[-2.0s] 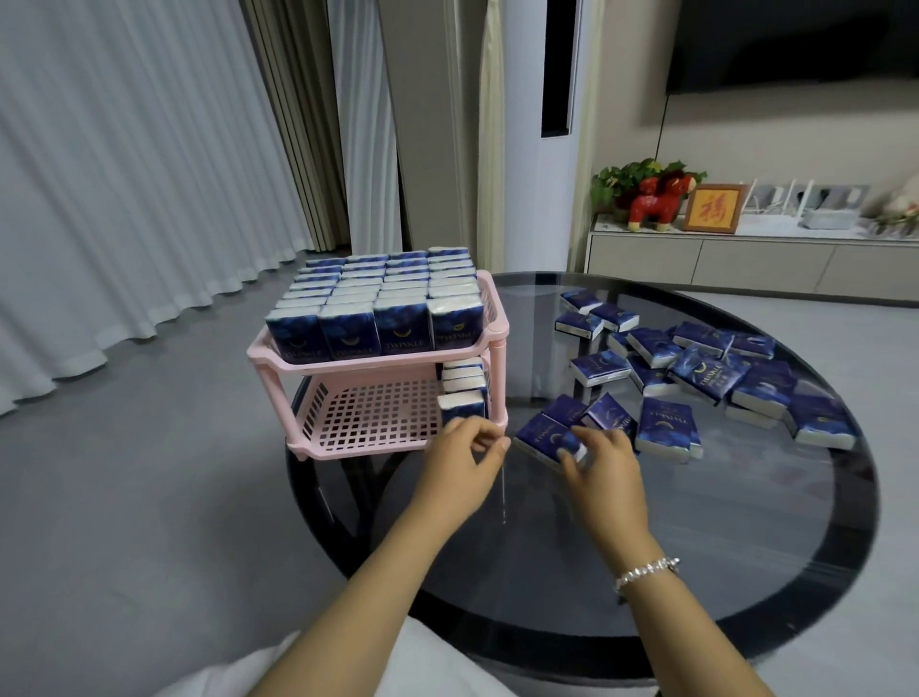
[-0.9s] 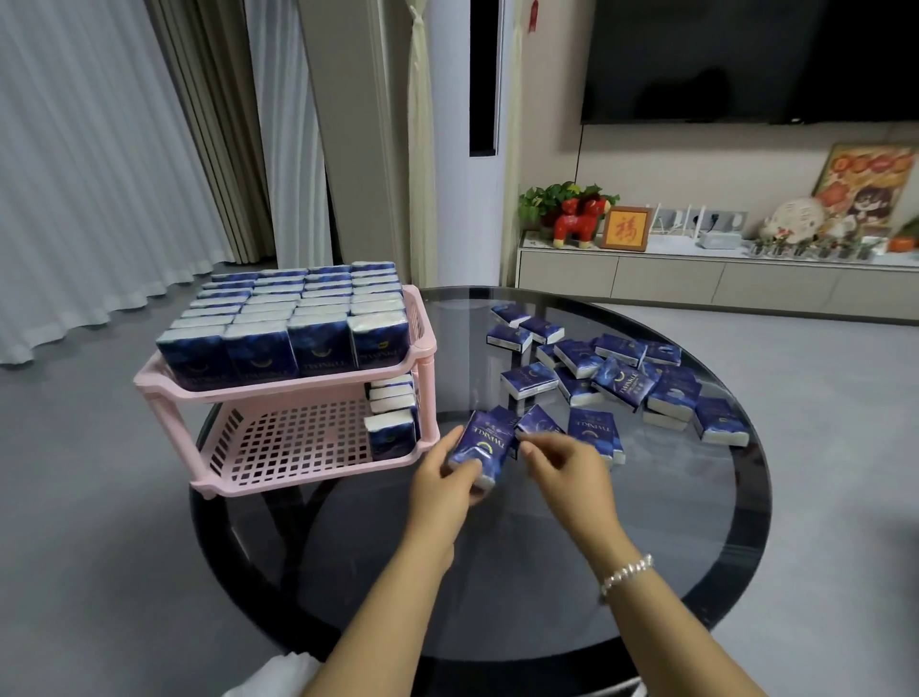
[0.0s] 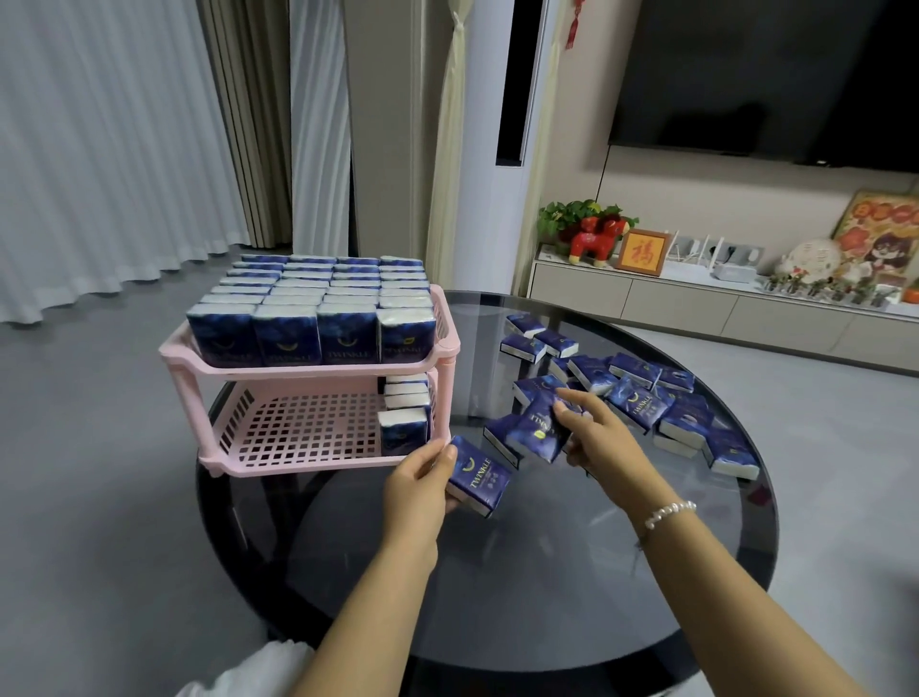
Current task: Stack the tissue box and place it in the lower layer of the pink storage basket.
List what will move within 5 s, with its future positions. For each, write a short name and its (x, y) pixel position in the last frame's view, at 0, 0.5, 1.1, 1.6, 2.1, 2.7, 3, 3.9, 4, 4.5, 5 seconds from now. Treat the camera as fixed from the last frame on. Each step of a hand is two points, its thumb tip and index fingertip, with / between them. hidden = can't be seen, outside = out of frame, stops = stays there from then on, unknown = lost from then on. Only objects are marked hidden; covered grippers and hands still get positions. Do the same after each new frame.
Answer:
blue tissue pack: (475, 477) (475, 470) (460, 478) (452, 477) (455, 483) (481, 512) (471, 493) (463, 469) (450, 456) (336, 407) (346, 383)
blue tissue pack: (540, 428) (498, 446) (473, 469) (465, 468) (462, 477) (495, 503) (480, 494) (467, 484) (456, 472) (341, 422) (350, 391)
blue tissue pack: (504, 435) (504, 435) (508, 439) (506, 435) (537, 457) (512, 484) (492, 498) (474, 516) (463, 506) (349, 449) (353, 404)
left hand: (452, 447)/(453, 435) (458, 439)/(463, 428) (466, 450)/(444, 422) (460, 453)/(448, 447) (459, 457)/(458, 447) (493, 463)/(500, 461) (487, 507)/(481, 460) (480, 531)/(448, 446) (465, 522)/(441, 451) (350, 459)/(323, 411) (354, 411)/(330, 379)
right hand: (554, 404)/(550, 393) (506, 450)/(510, 449) (515, 440)/(521, 433) (501, 452)/(520, 424) (544, 436)/(557, 416) (494, 448)/(484, 426) (505, 480)/(494, 441) (485, 522)/(473, 459) (475, 508)/(463, 444) (429, 426)/(444, 409) (414, 428)/(431, 417)

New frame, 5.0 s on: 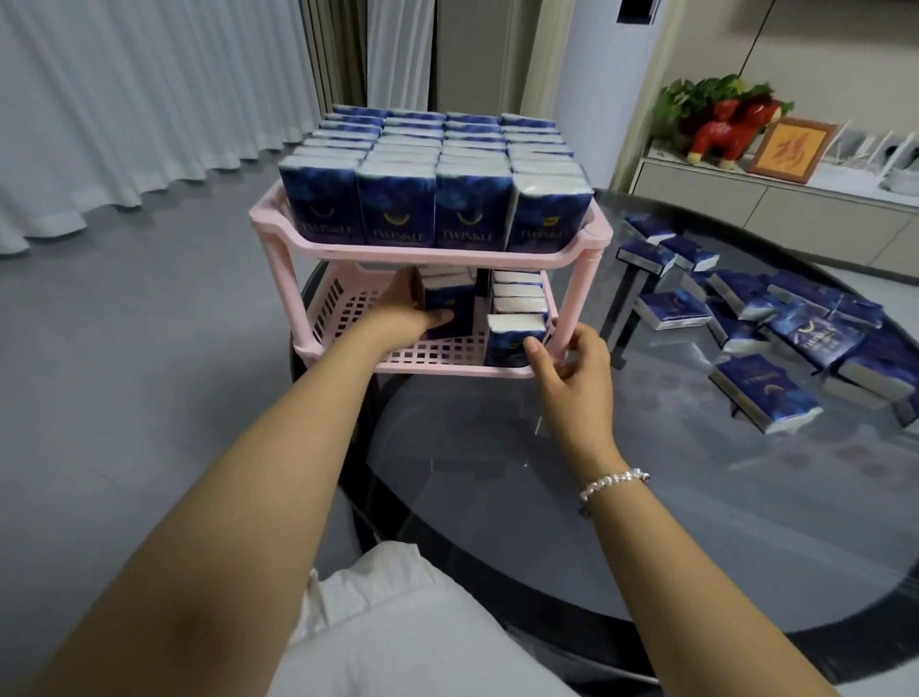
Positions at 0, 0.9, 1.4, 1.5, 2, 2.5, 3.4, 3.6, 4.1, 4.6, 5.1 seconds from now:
blue tissue pack: (445, 280) (465, 281) hidden hidden hidden hidden hidden hidden hidden hidden hidden
pair of blue tissue packs: (765, 392) (765, 392) (765, 392) (765, 392) (765, 392) (754, 385) (667, 397) (667, 409) (677, 390) (635, 342) (633, 345)
blue tissue pack: (672, 309) (672, 309) (672, 309) (672, 309) (672, 309) (672, 309) (672, 309) (672, 309) (672, 309) (665, 307) (696, 297)
left hand: (453, 312)/(425, 275) (467, 297)/(449, 269) (463, 310)/(448, 288) (463, 317)/(452, 298) (636, 358)/(646, 353) (768, 377)/(711, 343) (667, 411)/(648, 348) (659, 420)/(648, 352) (689, 391)/(671, 367) (633, 334)/(632, 332) (633, 330)/(602, 307)
right hand: (530, 338)/(548, 327) (523, 337)/(548, 324) (529, 340)/(553, 322) (540, 339)/(561, 321) (736, 380)/(749, 355) (790, 389)/(779, 382) (694, 418)/(701, 359) (693, 421)/(689, 359) (698, 363)/(685, 334) (663, 298)/(686, 310) (704, 279)/(706, 266)

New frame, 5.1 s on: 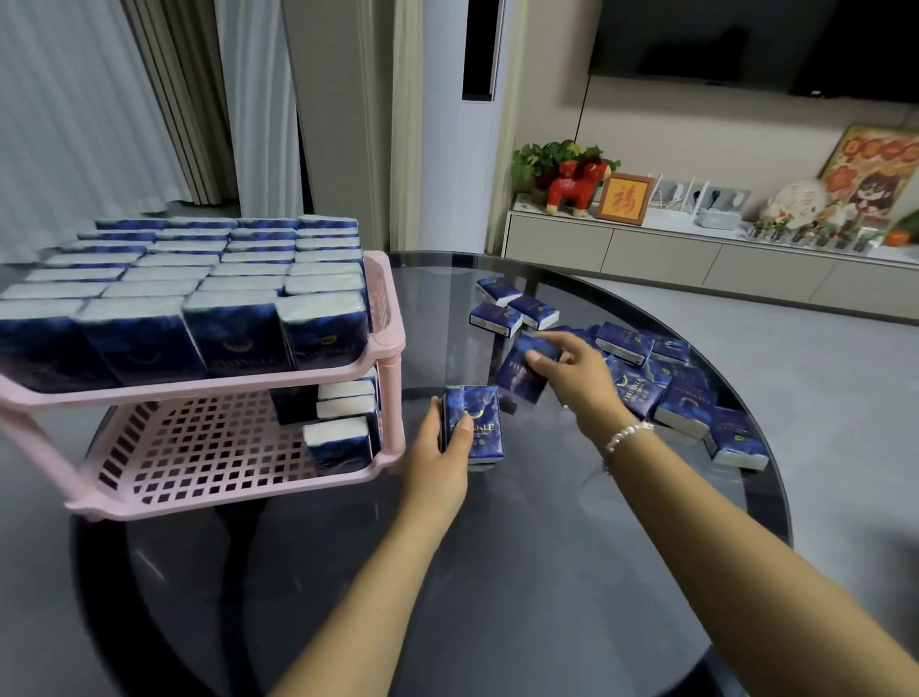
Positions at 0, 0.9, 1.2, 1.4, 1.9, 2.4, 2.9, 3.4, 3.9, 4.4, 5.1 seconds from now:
pair of blue tissue packs: (472, 425) (501, 456) (501, 455) (499, 456) (469, 477) (349, 553) (279, 513) (259, 524) (258, 483) (274, 395) (300, 390)
blue tissue pack: (527, 366) (502, 427) (502, 427) (500, 430) (473, 458) (359, 550) (300, 547) (272, 565) (266, 518) (274, 412) (296, 410)
blue tissue pack: (635, 387) (635, 387) (610, 380) (593, 401) (522, 458) (372, 557) (311, 600) (285, 617) (277, 570) (276, 456) (289, 447)
left hand: (466, 413)/(442, 388) (504, 420)/(469, 394) (504, 421)/(467, 393) (503, 420)/(465, 394) (479, 447)/(434, 414) (354, 580)/(328, 468) (305, 645)/(236, 484) (304, 638)/(201, 483) (295, 601)/(240, 472) (282, 467)/(255, 386) (295, 464)/(299, 410)
right hand: (529, 350)/(531, 336) (579, 366)/(584, 355) (589, 385)/(615, 372) (572, 392)/(593, 390) (512, 431)/(492, 431) (376, 514)/(350, 485) (327, 615)/(308, 488) (308, 643)/(277, 486) (295, 566)/(301, 473) (382, 445)/(379, 414) (386, 450)/(386, 420)

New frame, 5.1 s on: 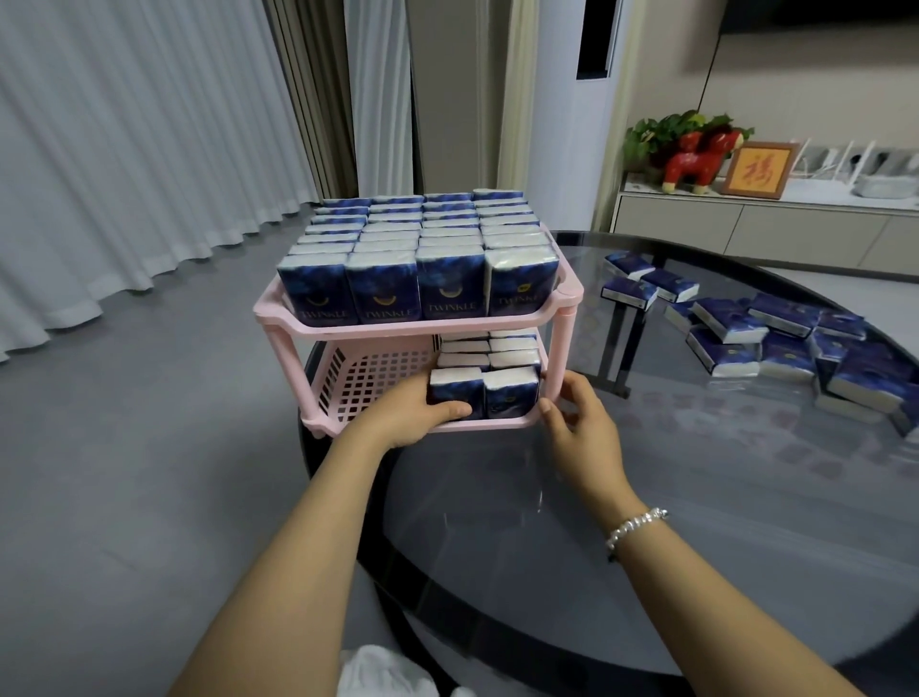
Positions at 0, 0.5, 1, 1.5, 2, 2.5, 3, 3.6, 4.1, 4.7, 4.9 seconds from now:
blue tissue pack: (728, 319) (728, 319) (728, 319) (728, 319) (728, 319) (728, 319) (728, 319) (775, 318) (735, 343) (654, 391) (675, 416)
pile of blue tissue packs: (818, 358) (818, 358) (818, 358) (818, 358) (818, 358) (818, 358) (818, 358) (772, 365) (739, 397) (674, 451) (689, 474)
left hand: (463, 406)/(461, 363) (475, 398)/(421, 354) (479, 393)/(438, 373) (498, 388)/(444, 402) (496, 400)/(410, 348) (595, 423)/(593, 411) (745, 384)/(732, 382) (809, 305)/(787, 281) (772, 330)/(744, 314) (666, 324)/(641, 318) (642, 307)/(607, 297)
right hand: (542, 400)/(542, 373) (535, 398)/(541, 370) (526, 394)/(539, 380) (531, 389)/(540, 387) (517, 400)/(543, 378) (658, 415)/(674, 399) (853, 388)/(871, 365) (816, 323)/(836, 310) (775, 346)/(769, 324) (711, 344)/(694, 328) (677, 296)/(683, 280)

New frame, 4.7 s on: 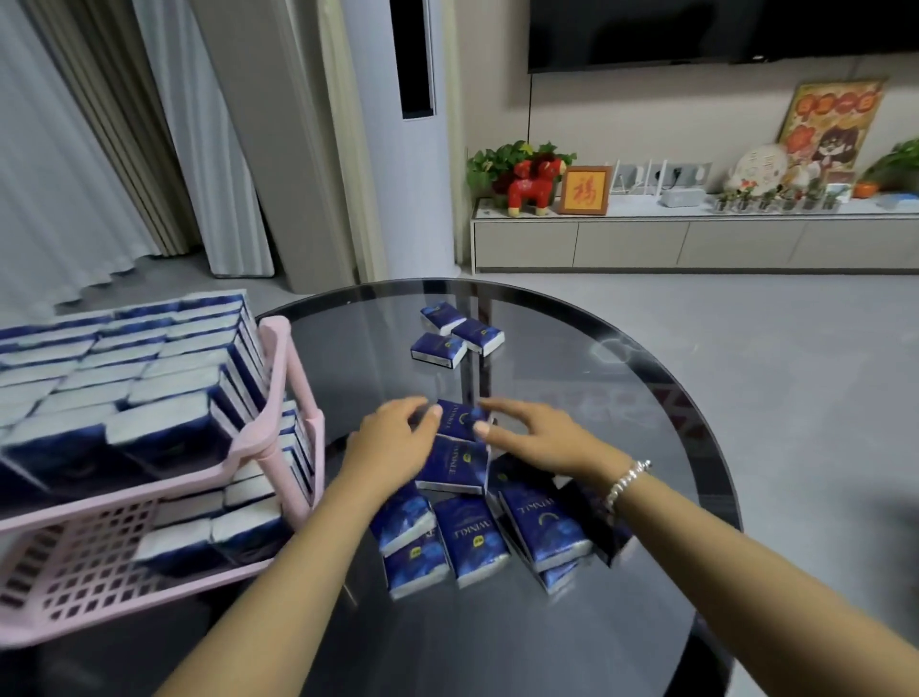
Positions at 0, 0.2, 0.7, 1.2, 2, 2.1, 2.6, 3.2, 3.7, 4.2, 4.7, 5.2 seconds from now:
blue tissue pack: (444, 318) (444, 318) (426, 317) (439, 372) (447, 386) (443, 388) (435, 378) (395, 468) (390, 473) (381, 498) (350, 569) (323, 568)
blue tissue pack: (478, 336) (478, 336) (459, 335) hidden hidden hidden hidden (476, 427) (498, 412) (449, 449) (325, 621) (287, 607)
blue tissue pack: (438, 349) (438, 349) (431, 349) (454, 410) (441, 437) stops
blue tissue pack: (454, 466) (477, 489) stops
pile of blue tissue packs: (491, 517) (506, 538) stops
left hand: (438, 404)/(427, 393) (429, 379)/(405, 366) (438, 383)/(403, 368) (434, 414)/(412, 400) (368, 482)/(378, 461) (370, 484)/(379, 462) (360, 475)/(368, 458) (382, 482)/(386, 470) (371, 475)/(376, 468) (346, 503)/(353, 473) (330, 584)/(341, 545) (295, 577)/(298, 545)
right hand: (476, 424)/(474, 399) (461, 363)/(474, 339) (412, 339)/(423, 314) (429, 403)/(433, 374) (457, 406)/(466, 378) (454, 406)/(463, 387) (419, 396)/(448, 393) (411, 470)/(416, 476) (502, 426)/(525, 402) (472, 421)/(473, 408) (351, 540)/(334, 534) (459, 512)/(472, 470)

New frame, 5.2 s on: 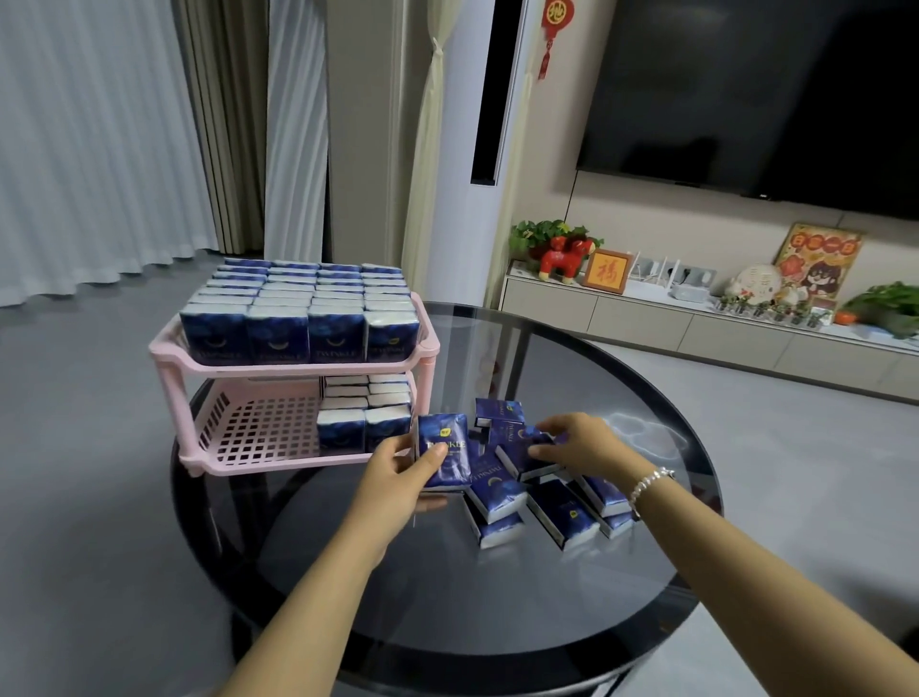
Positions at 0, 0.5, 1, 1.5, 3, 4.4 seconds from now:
blue tissue pack: (438, 460) (436, 460) (356, 489) (341, 488) (267, 415) (293, 391)
blue tissue pack: (445, 451) (443, 451) (361, 483) (345, 486) (259, 435) (283, 401)
blue tissue pack: (526, 454) (521, 447) (447, 454) (370, 481) (293, 448) (303, 404)
left hand: (440, 444)/(431, 435) (439, 446)/(427, 434) (362, 475)/(351, 456) (349, 484)/(344, 463) (276, 454)/(243, 398) (278, 440)/(262, 416)
right hand: (530, 446)/(536, 427) (526, 449)/(526, 413) (446, 434)/(437, 414) (357, 458)/(357, 433) (269, 458)/(257, 392) (287, 399)/(280, 370)

